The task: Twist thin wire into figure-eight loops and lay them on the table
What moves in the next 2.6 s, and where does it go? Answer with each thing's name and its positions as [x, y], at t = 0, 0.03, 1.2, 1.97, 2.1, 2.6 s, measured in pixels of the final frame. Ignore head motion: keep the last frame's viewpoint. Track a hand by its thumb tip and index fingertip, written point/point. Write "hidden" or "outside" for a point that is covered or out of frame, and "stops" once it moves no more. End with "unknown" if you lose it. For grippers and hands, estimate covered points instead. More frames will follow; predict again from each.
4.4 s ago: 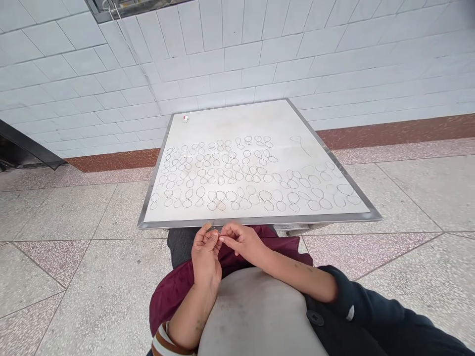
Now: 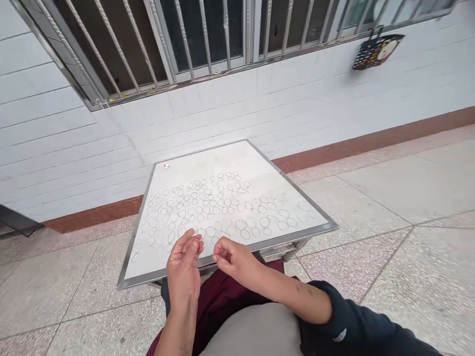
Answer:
thin wire strand: [214, 257] [212, 258] [205, 265] [201, 277] [204, 279] [201, 284]
left hand: [197, 240]/[192, 232] [195, 240]/[190, 233] [193, 250]/[189, 243] [195, 264]/[195, 254] [198, 266]/[198, 253] [193, 266]/[192, 254]
right hand: [216, 260]/[218, 260] [215, 261]/[217, 261] [214, 274]/[207, 273] [212, 287]/[207, 290] [213, 289]/[206, 294] [202, 288]/[203, 291]

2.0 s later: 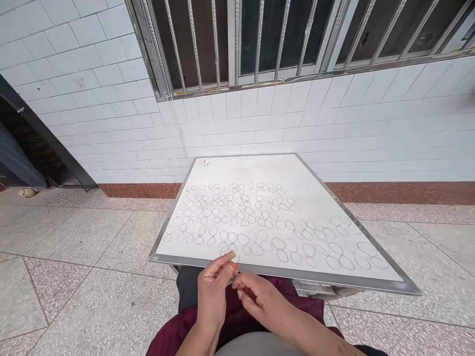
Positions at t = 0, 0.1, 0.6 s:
right hand: [244, 293]/[238, 294] [243, 295]/[236, 297] [233, 290]/[234, 293]

